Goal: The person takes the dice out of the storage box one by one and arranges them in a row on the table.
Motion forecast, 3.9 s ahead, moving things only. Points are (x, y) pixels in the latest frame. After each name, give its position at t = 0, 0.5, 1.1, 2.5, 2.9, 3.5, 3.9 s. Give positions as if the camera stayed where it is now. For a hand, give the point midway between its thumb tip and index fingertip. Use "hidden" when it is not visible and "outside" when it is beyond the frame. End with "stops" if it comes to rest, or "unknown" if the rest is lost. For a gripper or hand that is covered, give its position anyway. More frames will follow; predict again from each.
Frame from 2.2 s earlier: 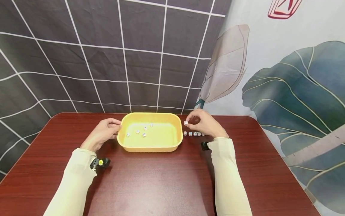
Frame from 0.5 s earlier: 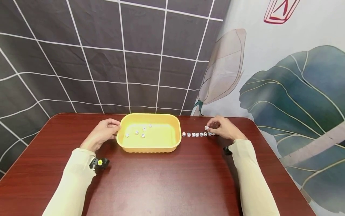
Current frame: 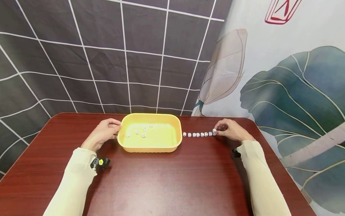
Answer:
small white die: (215, 131) (220, 130) (223, 132) (221, 133) hidden hidden hidden
right hand: (218, 133) (224, 132) (227, 134) (224, 133) (218, 129) (202, 126) (188, 127)

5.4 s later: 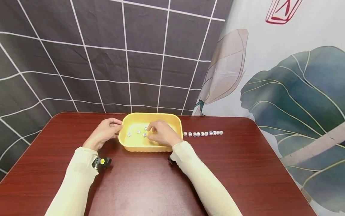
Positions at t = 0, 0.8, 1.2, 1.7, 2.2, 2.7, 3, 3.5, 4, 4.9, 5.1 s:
small white die: (144, 135) (145, 135) (146, 134) (152, 132) (161, 130) (168, 128) (173, 126) (185, 124) (196, 125) (215, 125) (219, 126)
right hand: (150, 135) (148, 137) (148, 137) (154, 135) (163, 132) (170, 131) (175, 129) (187, 127) (198, 127) (219, 128) (223, 128)

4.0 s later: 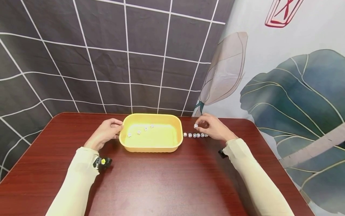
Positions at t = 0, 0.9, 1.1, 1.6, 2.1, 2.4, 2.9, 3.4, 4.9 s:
small white die: (196, 126) (215, 126) (219, 127) (226, 130) (225, 133) stops
right hand: (198, 128) (219, 129) (222, 129) (228, 132) (229, 136) (229, 134) (221, 128) (203, 129) (160, 130)

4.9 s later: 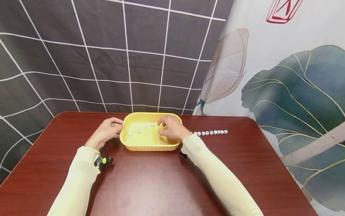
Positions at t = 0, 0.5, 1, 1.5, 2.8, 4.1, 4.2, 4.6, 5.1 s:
small white die: (153, 125) (153, 125) (156, 131) (156, 131) (167, 126) (200, 122) (202, 123) (211, 124) (221, 125)
right hand: (161, 129) (155, 129) (158, 133) (158, 134) (170, 128) (203, 125) (206, 125) (215, 126) (225, 128)

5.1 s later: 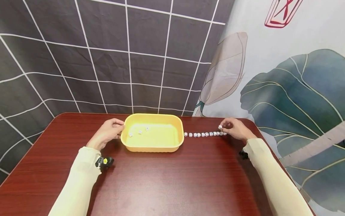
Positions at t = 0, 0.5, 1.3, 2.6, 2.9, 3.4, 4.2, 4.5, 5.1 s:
small white die: (220, 127) (228, 129) (229, 132) hidden hidden (229, 132) stops
right hand: (224, 129) (231, 131) (233, 134) (206, 122) (196, 123) (180, 124) (160, 126) (154, 129) (149, 131)

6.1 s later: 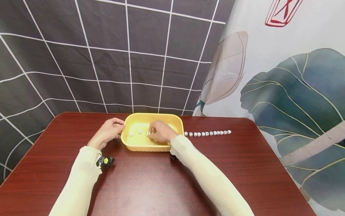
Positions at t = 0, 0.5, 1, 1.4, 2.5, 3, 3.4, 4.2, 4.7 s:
small white die: (149, 133) (154, 131) (162, 129) (171, 127) (195, 127) (208, 127) (216, 127) (228, 128) (233, 129)
right hand: (151, 136) (157, 133) (165, 131) (173, 129) (198, 129) (211, 129) (220, 130) (232, 130) (237, 132)

